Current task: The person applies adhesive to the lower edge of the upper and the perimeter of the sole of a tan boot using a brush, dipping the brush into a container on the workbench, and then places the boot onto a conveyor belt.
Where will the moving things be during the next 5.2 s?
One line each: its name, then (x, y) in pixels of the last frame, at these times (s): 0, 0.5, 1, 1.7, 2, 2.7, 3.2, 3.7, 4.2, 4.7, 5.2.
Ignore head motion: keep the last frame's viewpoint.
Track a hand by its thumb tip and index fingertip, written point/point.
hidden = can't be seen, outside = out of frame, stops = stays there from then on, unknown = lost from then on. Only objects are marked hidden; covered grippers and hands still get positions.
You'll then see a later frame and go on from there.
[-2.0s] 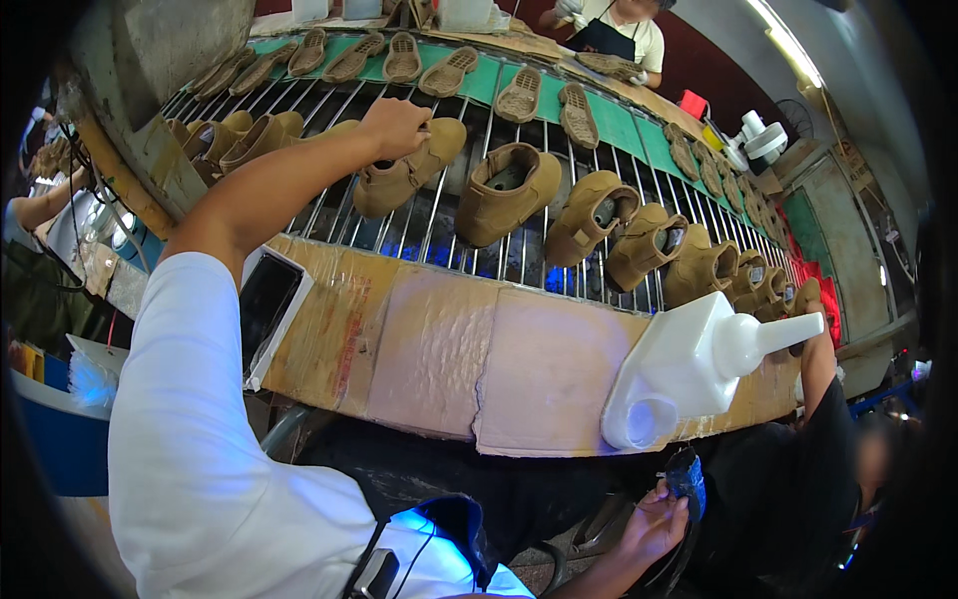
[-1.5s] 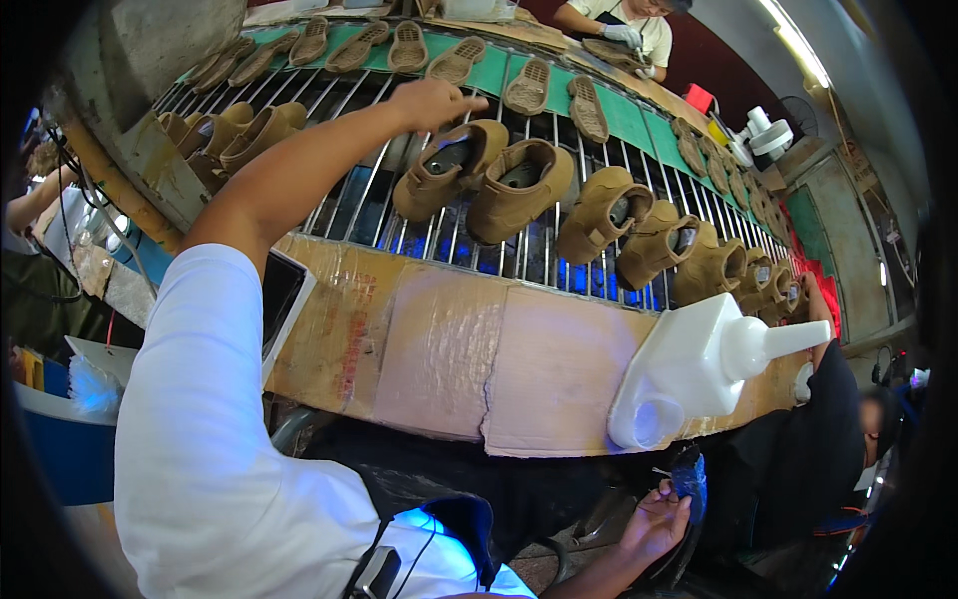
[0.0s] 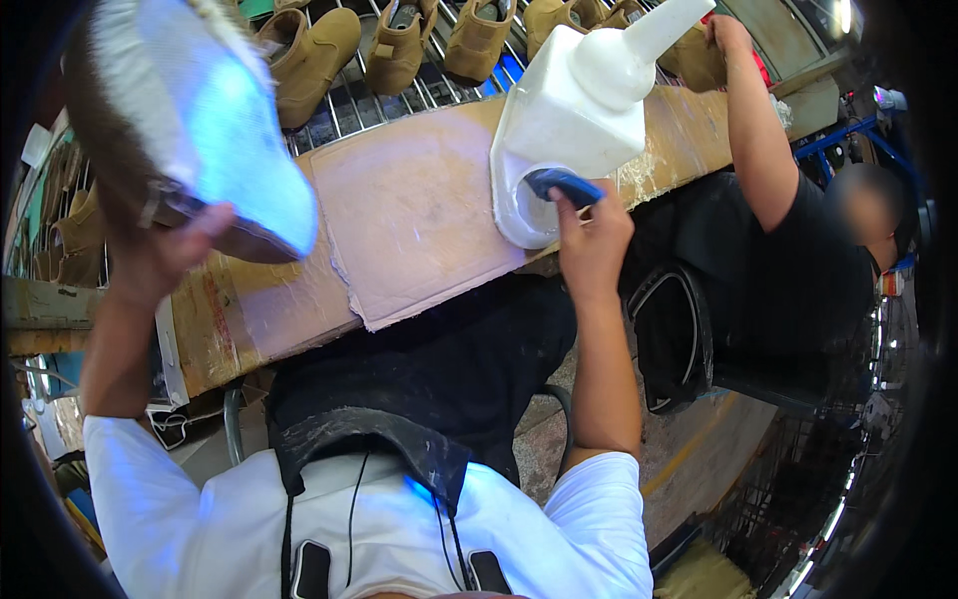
blue glue brush: (566, 187) (552, 210) (585, 208) (595, 230) (462, 252) (465, 288) (479, 323) (485, 416) (515, 423) (522, 332) (602, 384)
tan suede boot: (195, 127) (316, 169) (322, 144) (356, 356) (360, 356) (369, 357) (369, 359) (371, 358) (386, 355) (394, 342) (430, 321)
left hand: (208, 209)/(161, 131) (384, 277)/(335, 182) (325, 259)/(332, 178) (349, 322)/(338, 282) (354, 337)/(349, 308) (350, 336)/(356, 319) (352, 332)/(357, 314) (356, 334)/(365, 303) (357, 323)/(379, 274) (353, 309)/(375, 248) (375, 296)/(402, 221)
right hand: (558, 197)/(569, 188) (547, 217)/(552, 200) (589, 200)/(586, 203) (603, 221)/(599, 224) (483, 235)/(477, 233) (477, 290)/(473, 270) (485, 334)/(478, 316) (468, 446)/(478, 407) (522, 458)/(511, 395) (532, 365)/(529, 327) (651, 423)/(610, 367)

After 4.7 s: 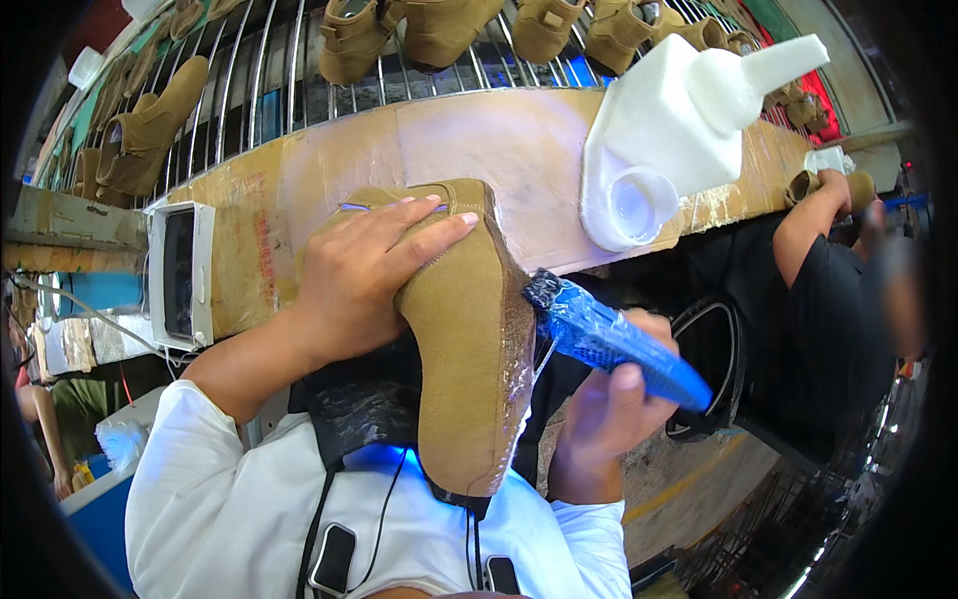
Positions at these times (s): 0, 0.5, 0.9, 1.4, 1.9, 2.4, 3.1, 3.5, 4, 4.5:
blue glue brush: (617, 340) (696, 408) (739, 370) (747, 308) (650, 234) (649, 194) (669, 287) (649, 332) (650, 366) (669, 297)
tan suede boot: (461, 322) (511, 308) (546, 258) (553, 196) (431, 221) (478, 278) (485, 261) (492, 250) (475, 254) (479, 259)
left hand: (426, 279)/(472, 219) (456, 270)/(511, 196) (463, 243)/(523, 159) (463, 225)/(510, 124) (423, 247)/(411, 145) (441, 347)/(464, 212) (452, 334)/(467, 190) (474, 304)/(480, 165) (463, 259)/(473, 167) (472, 256)/(472, 178)
right hand: (625, 377)/(619, 334) (738, 454)/(701, 392) (760, 448)/(743, 365) (757, 343)/(754, 302) (653, 242)/(661, 222) (683, 193)/(666, 186) (693, 310)/(677, 275) (669, 370)/(653, 328) (643, 395)/(651, 350) (658, 307)/(675, 274)

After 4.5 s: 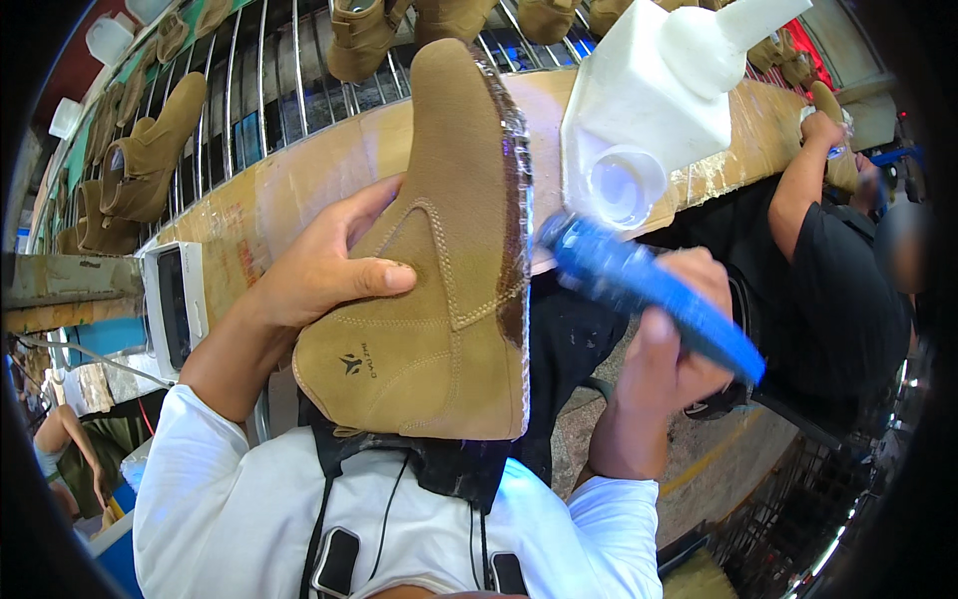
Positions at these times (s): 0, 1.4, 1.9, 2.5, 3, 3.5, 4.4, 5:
blue glue brush: (651, 295) (638, 316) (651, 368) (675, 391) (689, 393) (666, 363) (710, 269) (715, 245)
tan suede boot: (442, 273) (418, 274) (418, 272) (418, 284) (409, 303) (384, 291) (236, 110) (295, 46)
left hand: (420, 278)/(434, 184) (394, 224)/(410, 186) (379, 186)/(414, 178) (359, 184)/(423, 189) (397, 227)/(459, 220) (360, 245)/(422, 220) (218, 62)/(248, 60) (253, 8)/(237, 20)
right hand: (638, 308)/(657, 267) (648, 337)/(643, 300) (643, 397)/(658, 348) (660, 420)/(698, 377) (674, 420)/(713, 379) (684, 375)/(685, 327) (736, 296)/(726, 287) (738, 267)/(725, 257)

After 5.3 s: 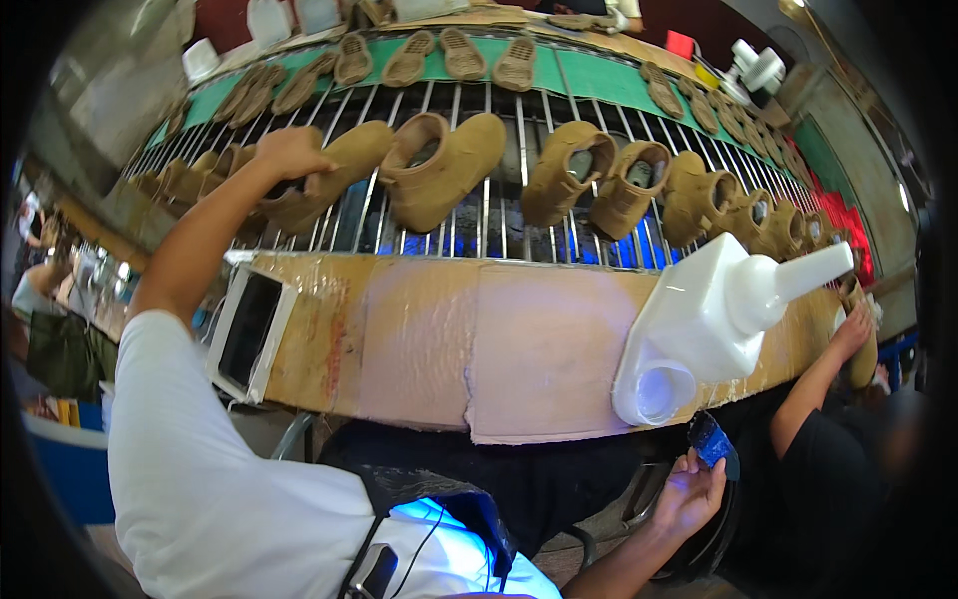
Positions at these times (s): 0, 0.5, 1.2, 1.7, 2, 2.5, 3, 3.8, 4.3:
blue glue brush: (711, 443) (717, 469) (726, 432) (690, 397) (688, 385) (690, 403) (697, 413) (600, 395) (585, 444)
tan suede boot: (322, 177) (324, 165) (429, 225) stops
tan suede boot: (229, 169) (229, 169) (229, 169) (278, 109) (316, 145) (508, 311) (451, 424) (467, 449) (472, 450)
left hand: (327, 168)/(305, 153) (358, 109)/(345, 116) (295, 181)/(289, 141) (293, 124)/(268, 60) (326, 218)/(297, 151) (518, 415)/(525, 335) (489, 396)/(516, 358) (474, 440)/(497, 431) (480, 438)/(501, 434)
right hand: (725, 464)/(716, 452) (731, 490)/(721, 481) (740, 454)/(728, 441) (683, 399)/(693, 404) (678, 383)/(683, 387) (678, 406)/(686, 402) (704, 407)/(697, 407) (610, 392)/(603, 392) (594, 449)/(590, 437)

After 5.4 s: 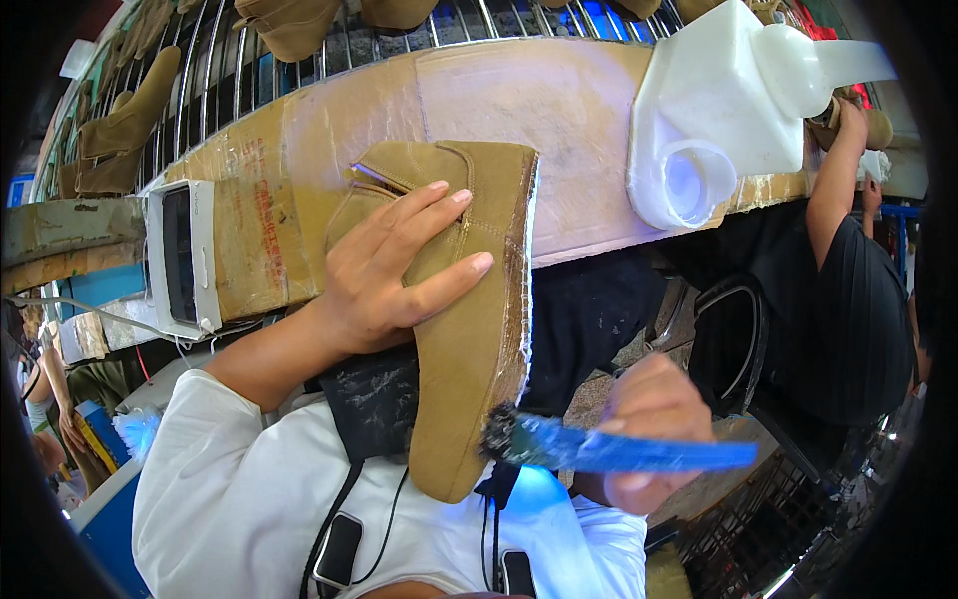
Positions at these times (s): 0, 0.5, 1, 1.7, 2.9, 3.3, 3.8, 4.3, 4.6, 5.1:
blue glue brush: (618, 448) (630, 496) (680, 357) (765, 460) (698, 213) (703, 233) (745, 265) (706, 355) (692, 384) (694, 402)
tan suede boot: (457, 299) (469, 310) (496, 308) (577, 291) (459, 194) (506, 271) (517, 274) (527, 260) (533, 262) (518, 263)
left hand: (460, 285)/(485, 256) (466, 277)/(507, 234) (470, 255)/(523, 198) (516, 239)/(576, 153) (436, 248)/(446, 119) (472, 338)/(512, 199) (473, 355)/(516, 196) (502, 340)/(533, 174) (528, 330)/(539, 168) (529, 294)/(534, 171)
right hand: (613, 459)/(618, 403) (631, 524)/(640, 455) (702, 407)/(674, 346) (765, 535)/(789, 438) (706, 225)/(716, 203) (731, 235)/(718, 218) (751, 294)/(755, 245) (703, 388)/(715, 343) (680, 418)/(704, 368) (676, 420)/(699, 381)

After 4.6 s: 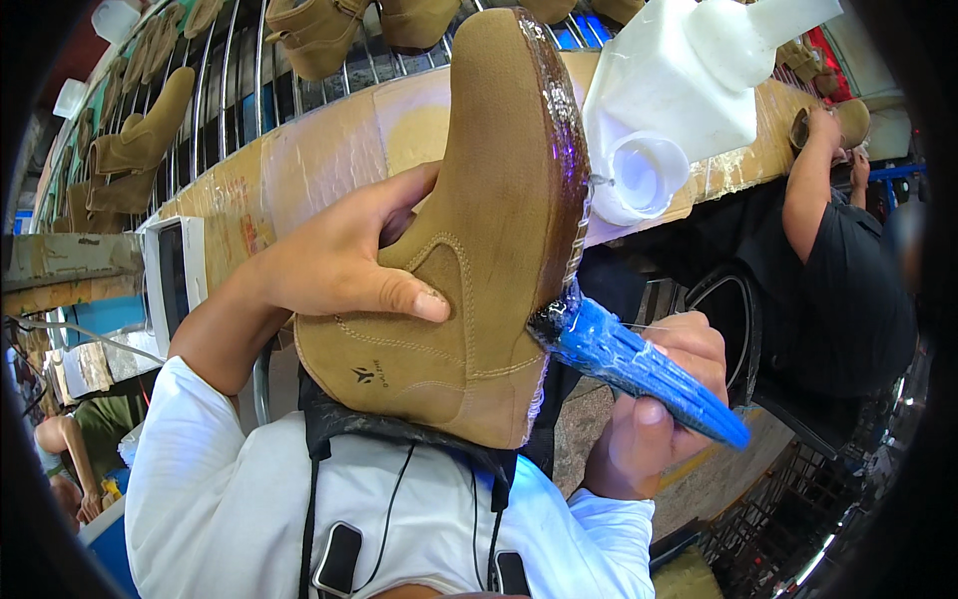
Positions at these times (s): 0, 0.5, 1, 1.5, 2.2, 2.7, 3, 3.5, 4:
blue glue brush: (639, 364) (646, 383) (653, 345) (697, 201) (632, 258) (671, 354) (703, 373) (706, 384) (724, 374)
tan suede boot: (467, 262) (453, 264) (460, 267) (440, 266) (443, 260) (436, 259) (431, 273) stops
left hand: (455, 319)/(476, 178) (448, 285)/(473, 182) (464, 272)/(480, 192) (427, 236)/(441, 191) (444, 213)/(445, 184) (414, 170)/(442, 175) (396, 159)/(440, 176) (395, 155)/(440, 167) (418, 176)/(485, 184)
right hand: (628, 399)/(654, 347) (627, 402)/(649, 361) (622, 349)/(662, 308) (689, 207)/(700, 193) (638, 276)/(641, 240) (663, 385)/(676, 335) (684, 414)/(715, 348) (684, 416)/(727, 360) (702, 415)/(752, 352)

